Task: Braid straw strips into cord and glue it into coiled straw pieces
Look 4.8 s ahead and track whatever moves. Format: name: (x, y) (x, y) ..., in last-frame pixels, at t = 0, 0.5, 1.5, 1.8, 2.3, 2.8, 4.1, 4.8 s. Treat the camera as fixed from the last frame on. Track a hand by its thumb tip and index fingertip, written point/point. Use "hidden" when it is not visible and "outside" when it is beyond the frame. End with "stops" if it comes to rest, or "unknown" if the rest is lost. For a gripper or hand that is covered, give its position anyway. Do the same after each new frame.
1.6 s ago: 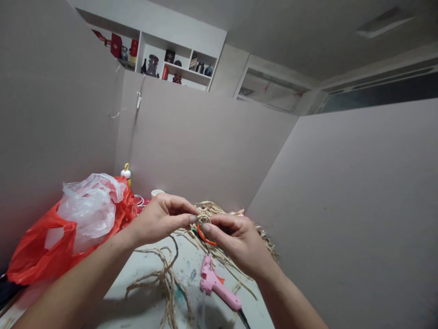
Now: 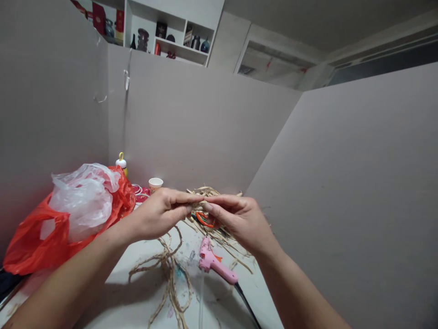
braided straw cord with coiled end: (201, 206) (196, 209) (190, 170) (181, 164) (194, 169) (187, 170) (195, 188) (199, 179)
left hand: (193, 209)/(210, 202) (191, 217)/(200, 208) (180, 179)/(185, 171) (173, 175)/(177, 168) (188, 185)/(189, 171) (180, 177)/(181, 168) (190, 190)/(193, 185) (190, 191)/(194, 185)
right hand: (204, 206)/(199, 203) (200, 219)/(192, 220) (186, 175)/(184, 183) (178, 168)/(175, 174) (192, 169)/(190, 180) (187, 181)/(181, 175) (194, 193)/(189, 200) (197, 179)/(194, 188)

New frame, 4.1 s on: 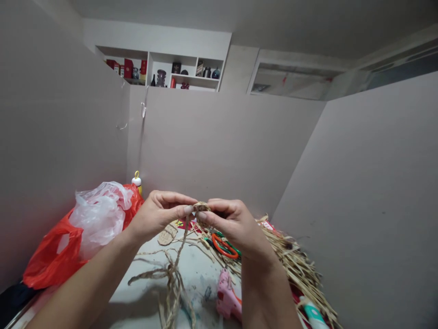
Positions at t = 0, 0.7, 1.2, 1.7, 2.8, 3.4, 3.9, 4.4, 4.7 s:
braided straw cord with coiled end: (200, 208) (204, 199) (203, 203) (206, 204) (203, 197) (205, 200) (196, 219) (193, 221) (197, 216)
left hand: (195, 210)/(198, 205) (195, 211)/(200, 205) (195, 207)/(199, 196) (195, 210)/(203, 197) (199, 204)/(196, 202) (199, 208)/(195, 205) (190, 223)/(195, 227) (188, 223)/(195, 229) (197, 222)/(203, 216)
right hand: (198, 214)/(194, 221) (202, 199)/(199, 208) (200, 206)/(197, 212) (201, 206)/(199, 209) (201, 193)/(200, 205) (213, 187)/(212, 208) (194, 226)/(189, 226) (191, 223)/(195, 235) (188, 223)/(200, 238)

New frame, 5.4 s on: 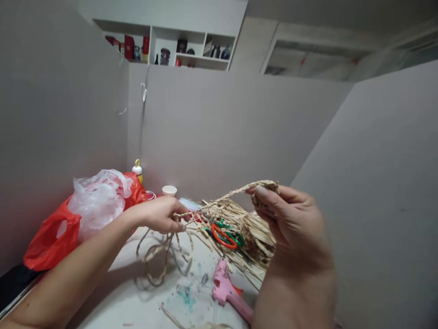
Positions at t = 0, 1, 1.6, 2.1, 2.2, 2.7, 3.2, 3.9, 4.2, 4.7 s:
braided straw cord with coiled end: (264, 192) (249, 194) (248, 194) (251, 195) (252, 194) (255, 192) (235, 189) (234, 201) (237, 206) (234, 204)
left hand: (184, 227)/(187, 228) (238, 196)/(235, 199) (233, 196)/(231, 198) (237, 196)/(235, 197) (238, 196)/(230, 197) (242, 201)/(235, 209) (223, 195)/(220, 202) (234, 210)/(221, 212) (237, 217)/(225, 218) (226, 208)/(217, 209)
right hand: (255, 188)/(250, 193) (239, 199)/(236, 208) (237, 201)/(233, 207) (240, 198)/(236, 207) (241, 194)/(240, 208) (248, 188)/(234, 191) (229, 183)/(223, 194) (246, 171)/(226, 195) (237, 172)/(227, 199) (248, 179)/(239, 208)

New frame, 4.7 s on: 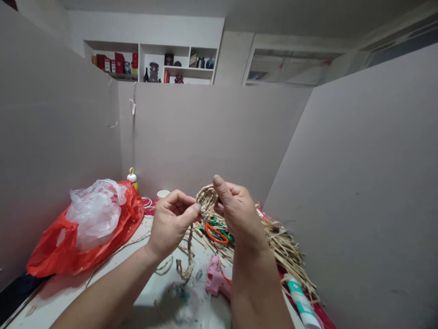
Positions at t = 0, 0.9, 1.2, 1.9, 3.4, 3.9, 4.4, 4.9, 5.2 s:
braided straw cord with coiled end: (207, 200) (204, 198) (201, 194) (191, 218) (222, 205) (231, 208) (245, 223) (229, 239) (218, 236)
small woven straw sandal: hidden hidden hidden hidden hidden (172, 199) (189, 209) stops
left hand: (201, 204)/(194, 206) (201, 205)/(193, 207) (196, 201)/(188, 203) (185, 219)/(186, 222) unknown
right hand: (216, 179)/(214, 204) (211, 177)/(196, 193) (216, 179)/(196, 177) (188, 211)/(180, 212) (218, 206)/(217, 203) (229, 206)/(228, 204) (241, 218)/(240, 217) (225, 230)/(222, 229) (217, 232)/(214, 228)

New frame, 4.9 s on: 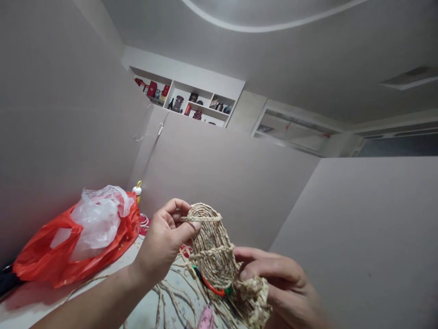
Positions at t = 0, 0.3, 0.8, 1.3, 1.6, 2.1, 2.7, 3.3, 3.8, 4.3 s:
braided straw cord with coiled end: (253, 292) (241, 285) (243, 282) (240, 268) (237, 265) (248, 276) (248, 263) (210, 246) (210, 246) (208, 237)
small woven straw sandal: (211, 245) (211, 246) (213, 246) (215, 242) (216, 238) (214, 237) (204, 234) (193, 257) (185, 275) (185, 275)
left hand: (201, 223)/(191, 215) (203, 226)/(191, 217) (200, 226)/(194, 224) (209, 229)/(206, 219) (215, 236)/(218, 223) (209, 230)/(210, 233) (201, 222)/(200, 217) (174, 241)/(178, 234) (209, 241)/(205, 240) (205, 226)/(203, 225)
right hand: (250, 280)/(246, 278) (241, 279)/(235, 274) (244, 277)/(240, 271) (239, 264)/(236, 260) (238, 260)/(233, 256) (249, 269)/(243, 263) (246, 259)/(240, 257) (213, 242)/(212, 249) (204, 248)/(204, 250) (215, 239)/(211, 235)

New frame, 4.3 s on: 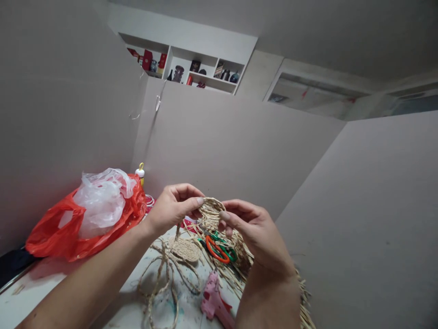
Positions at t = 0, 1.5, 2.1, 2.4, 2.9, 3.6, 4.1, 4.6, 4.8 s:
braided straw cord with coiled end: (211, 212) (214, 208) (213, 207) (214, 206) (220, 203) (220, 192) (213, 200) (212, 214) (216, 216)
left hand: (208, 201)/(205, 201) (211, 206)/(211, 202) (214, 207)/(208, 204) (214, 208)/(211, 204) (212, 203)/(210, 205) (215, 201)/(217, 204) (208, 198)/(207, 205) (214, 214)/(210, 218) (214, 220)/(210, 214)
right hand: (218, 214)/(215, 210) (224, 198)/(222, 206) (221, 201)/(215, 201) (216, 203)/(212, 206) (227, 196)/(225, 199) (227, 192)/(227, 196) (212, 207)/(213, 192) (207, 222)/(196, 208) (210, 224)/(200, 219)

